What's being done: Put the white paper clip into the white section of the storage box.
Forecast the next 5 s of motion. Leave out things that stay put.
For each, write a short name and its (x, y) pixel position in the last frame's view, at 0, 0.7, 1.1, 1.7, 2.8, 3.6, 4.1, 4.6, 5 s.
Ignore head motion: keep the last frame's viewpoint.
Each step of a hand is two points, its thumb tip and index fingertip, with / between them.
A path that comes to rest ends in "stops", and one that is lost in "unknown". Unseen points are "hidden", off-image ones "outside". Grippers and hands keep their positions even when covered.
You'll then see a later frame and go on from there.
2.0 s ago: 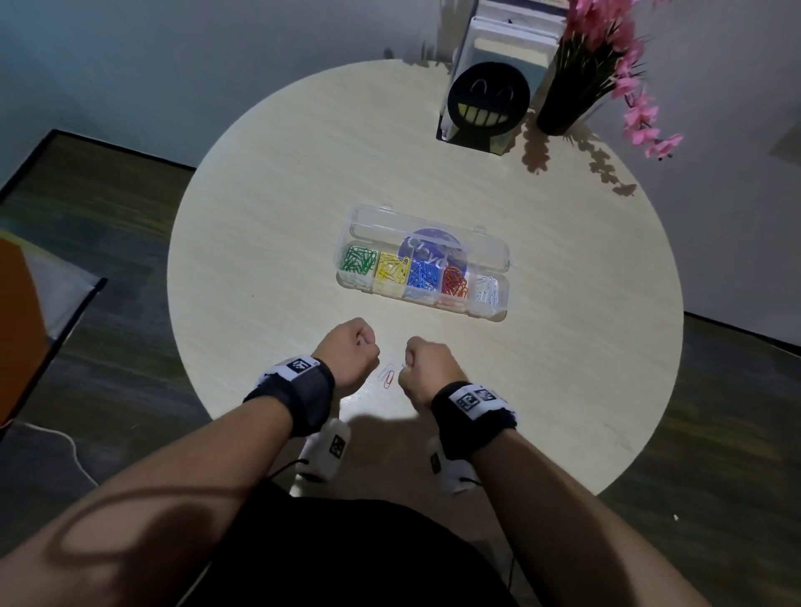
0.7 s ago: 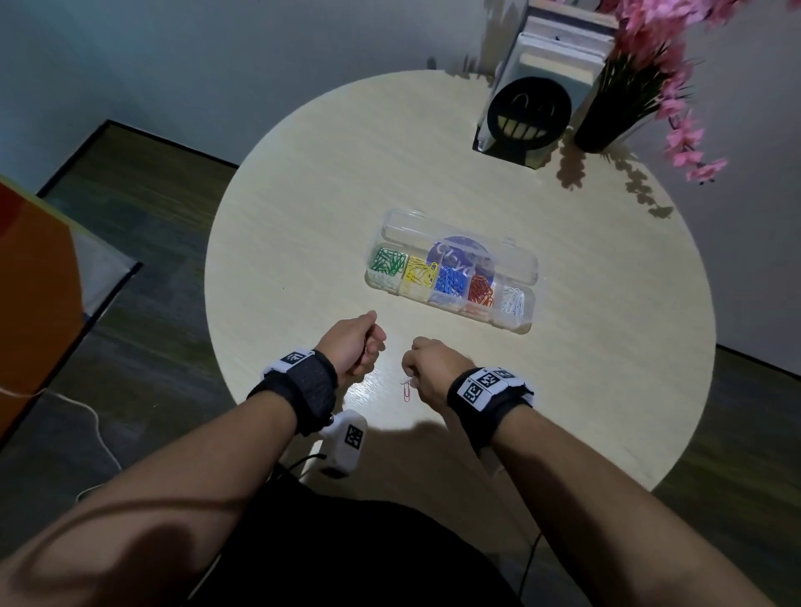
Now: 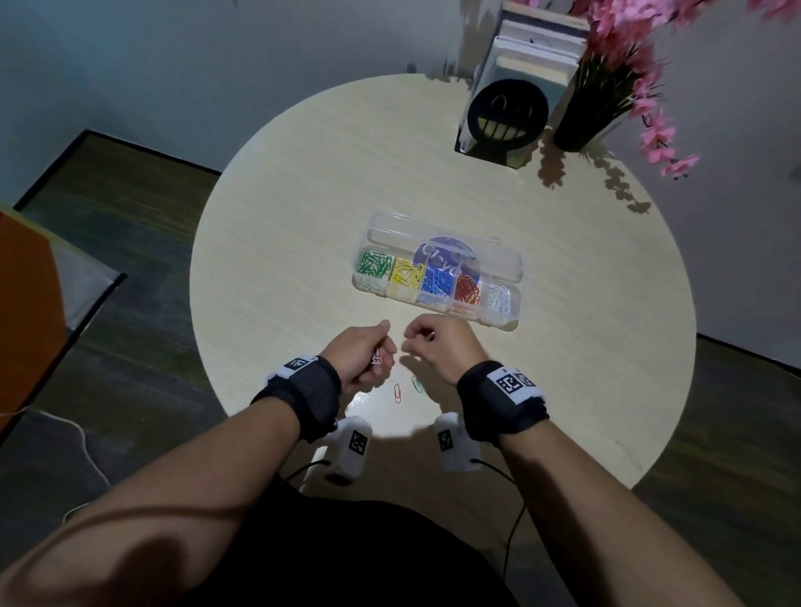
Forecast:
white paper clip: (400, 349) hidden hidden hidden (400, 278) (405, 292) (427, 282) (466, 283) hidden
bunch of colored paper clips: (377, 358) hidden hidden (321, 278) (391, 293) (392, 310) (401, 306) (421, 301) (407, 294)
left hand: (387, 319)/(391, 351) (402, 386)/(402, 385) (399, 379)/(387, 382) (348, 279)/(345, 283) (398, 276)/(423, 264) (397, 305)/(412, 263) (423, 283)/(438, 284) (437, 274)/(455, 274) (416, 265)/(432, 267)
right hand: (403, 344)/(405, 346) (414, 382)/(422, 387) (423, 374)/(424, 379) (382, 244)/(377, 249) (437, 257)/(431, 256) (402, 297)/(396, 289) (431, 281)/(426, 286) (468, 278)/(462, 275) (520, 284)/(513, 289)

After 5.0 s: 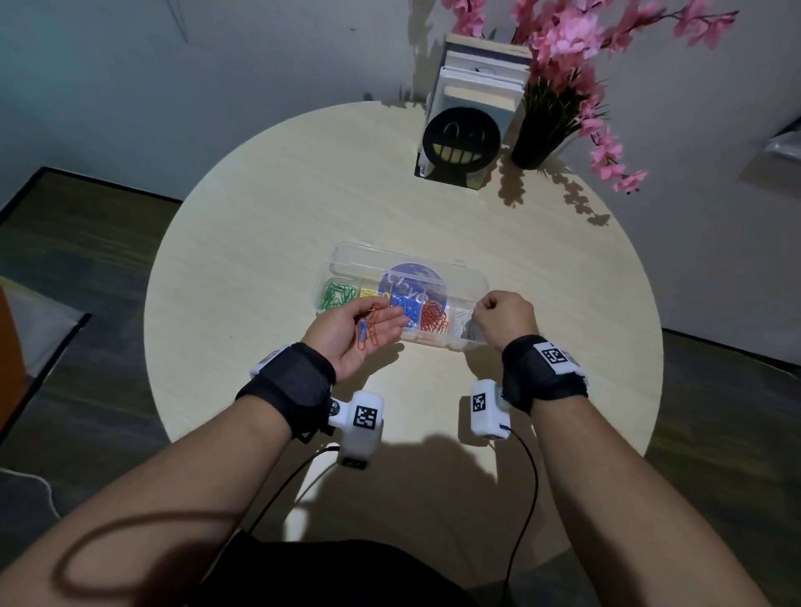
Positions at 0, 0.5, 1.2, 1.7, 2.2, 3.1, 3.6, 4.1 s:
bunch of colored paper clips: (368, 332) (365, 338) (373, 332) (373, 333) (390, 343) (387, 357) (388, 353) (382, 342)
left hand: (376, 301)/(391, 303) (374, 307)/(390, 306) (375, 316)/(388, 314) (382, 304)/(396, 307) (398, 307)/(418, 311) (392, 322)/(418, 334) (396, 329)/(425, 326) (390, 325)/(417, 319)
right hand: (484, 311)/(477, 316) (441, 325)/(444, 314) (444, 334)/(447, 325) (482, 311)/(477, 317) (398, 328)/(394, 310) (394, 351)/(394, 347) (392, 346)/(382, 343) (390, 345)/(373, 331)

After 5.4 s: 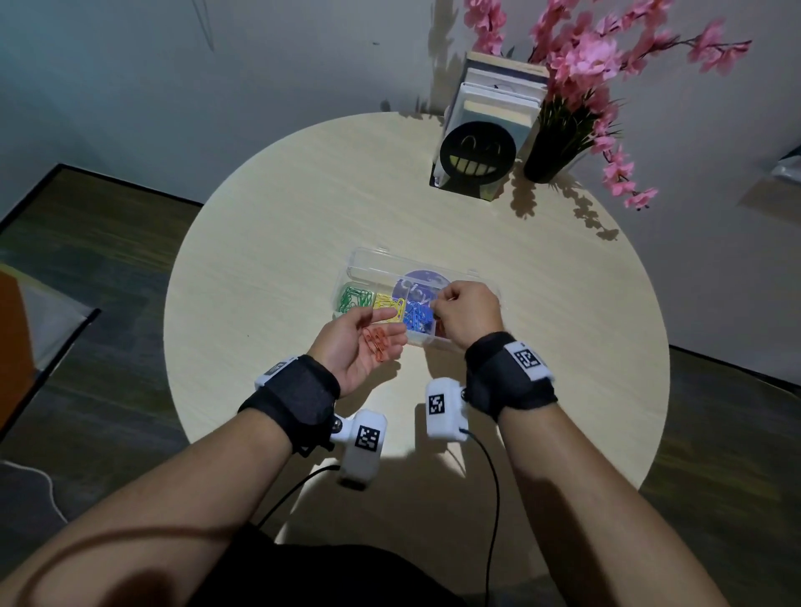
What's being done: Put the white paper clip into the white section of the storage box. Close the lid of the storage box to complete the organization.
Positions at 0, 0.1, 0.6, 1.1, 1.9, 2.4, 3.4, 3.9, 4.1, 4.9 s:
clear plastic storage box: (418, 304) (418, 304) (418, 304) (418, 304) (418, 304) (421, 309) (422, 316) (415, 320) (424, 319) (441, 276)
bunch of colored paper clips: (377, 342) (370, 340) (379, 324) (390, 327) hidden hidden hidden hidden hidden hidden
left hand: (371, 311)/(397, 316) (367, 310)/(389, 311) (376, 300)/(397, 304) (380, 301)/(402, 307) (383, 304)/(397, 295) (349, 266)/(347, 252) (353, 267)/(363, 274) (356, 332)/(368, 303) (366, 326)/(378, 299) (397, 300)/(398, 263)
right hand: (435, 305)/(431, 310) (429, 305)/(422, 312) (376, 335)/(371, 315) (392, 331)/(378, 323) (455, 310)/(454, 315) (502, 293)/(506, 290) (528, 297)/(515, 302) (478, 355)/(472, 331) (479, 356)/(480, 343) (472, 327)/(494, 299)

